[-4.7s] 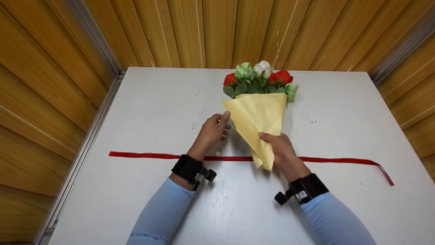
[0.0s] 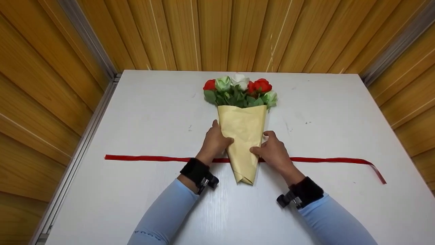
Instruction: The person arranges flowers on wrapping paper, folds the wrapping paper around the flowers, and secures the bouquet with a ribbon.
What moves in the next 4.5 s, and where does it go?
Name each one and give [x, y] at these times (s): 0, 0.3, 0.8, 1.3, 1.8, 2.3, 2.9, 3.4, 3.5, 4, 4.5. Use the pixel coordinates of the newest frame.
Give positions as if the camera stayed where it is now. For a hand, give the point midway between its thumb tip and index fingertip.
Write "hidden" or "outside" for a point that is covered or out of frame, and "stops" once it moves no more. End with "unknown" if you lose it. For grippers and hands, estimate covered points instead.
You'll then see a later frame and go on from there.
red ribbon: [260, 160] [260, 160] [260, 160] [260, 159] [260, 159] [260, 159] [261, 160] [261, 159] [261, 159] [263, 151] [260, 151]

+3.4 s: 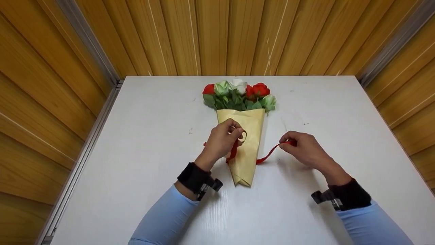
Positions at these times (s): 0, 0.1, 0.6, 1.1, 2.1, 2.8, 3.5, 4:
red ribbon: [259, 161] [259, 161] [261, 153] [257, 153] [252, 151] [250, 149] [251, 150] [248, 156]
left hand: [246, 132] [251, 132] [276, 138] [272, 141] [260, 137] [246, 137] [249, 140] [247, 143]
right hand: [285, 147] [283, 148] [277, 146] [274, 133] [255, 137] [255, 143] [261, 148] [257, 149]

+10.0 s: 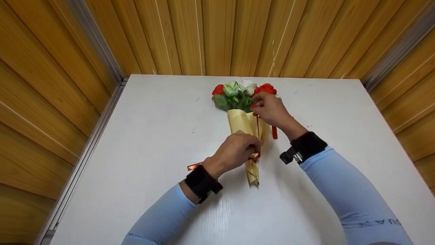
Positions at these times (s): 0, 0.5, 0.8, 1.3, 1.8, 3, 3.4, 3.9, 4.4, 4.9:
left hand: [261, 152] [264, 156] [263, 157] [262, 153] [253, 143] [227, 131] [216, 130] [218, 131] [215, 134] [236, 167]
right hand: [257, 107] [227, 122] [222, 131] [224, 123] [240, 123] [257, 143] [259, 144] [259, 145] [260, 143] [261, 141]

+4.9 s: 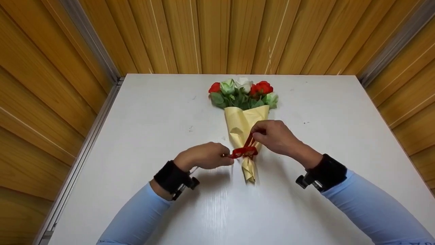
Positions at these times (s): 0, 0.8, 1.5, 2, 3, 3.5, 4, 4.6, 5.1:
red ribbon: [247, 152] [248, 152] [257, 159] [251, 154] stops
left hand: [233, 164] [287, 166] [262, 157] [250, 141] stops
right hand: [257, 138] [255, 138] [255, 140] [255, 142] [255, 144] [263, 153] [260, 161] [264, 152] [263, 153]

